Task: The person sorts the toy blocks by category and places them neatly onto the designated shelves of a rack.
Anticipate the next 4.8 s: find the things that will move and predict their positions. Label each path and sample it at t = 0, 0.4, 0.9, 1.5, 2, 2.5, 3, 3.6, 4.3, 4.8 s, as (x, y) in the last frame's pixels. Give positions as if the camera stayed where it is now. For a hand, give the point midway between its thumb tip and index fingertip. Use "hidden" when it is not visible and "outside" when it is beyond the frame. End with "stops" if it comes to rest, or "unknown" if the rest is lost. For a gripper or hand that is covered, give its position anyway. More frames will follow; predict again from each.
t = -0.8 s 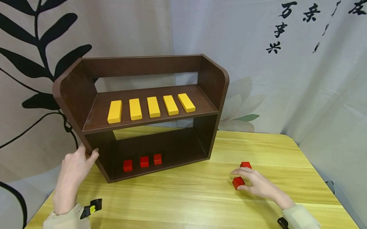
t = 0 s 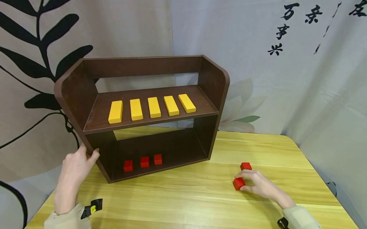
small red cube: (239, 184) (238, 181) (230, 174) (213, 166) (200, 162) (188, 161) (179, 161) (173, 162) (172, 161) (171, 158)
right hand: (233, 184) (233, 181) (225, 174) (209, 167) (195, 163) (183, 161) (173, 161) (167, 161) (171, 167) (169, 166)

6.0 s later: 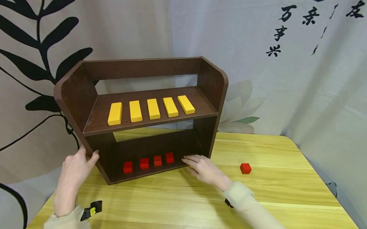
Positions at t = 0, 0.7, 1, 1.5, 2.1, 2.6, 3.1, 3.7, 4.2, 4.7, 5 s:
small red cube: (245, 169) (245, 169) (245, 169) (244, 169) (245, 169) (243, 168) (240, 166) (226, 163) (214, 162) (198, 163) (190, 163)
right hand: (182, 164) (220, 160) (232, 163) (237, 167) (240, 168) (238, 167) (235, 165) (222, 162) (210, 162) (193, 162) (185, 162)

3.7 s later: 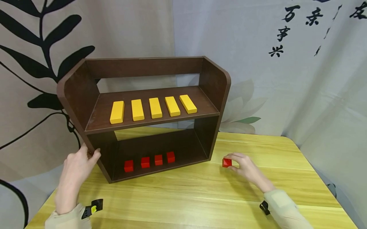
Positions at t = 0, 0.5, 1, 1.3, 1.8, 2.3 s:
small red cube: (227, 163) (215, 162) (199, 162) (191, 162) (186, 161) (186, 160)
right hand: (223, 162) (211, 162) (194, 162) (186, 161) (182, 160) (184, 164)

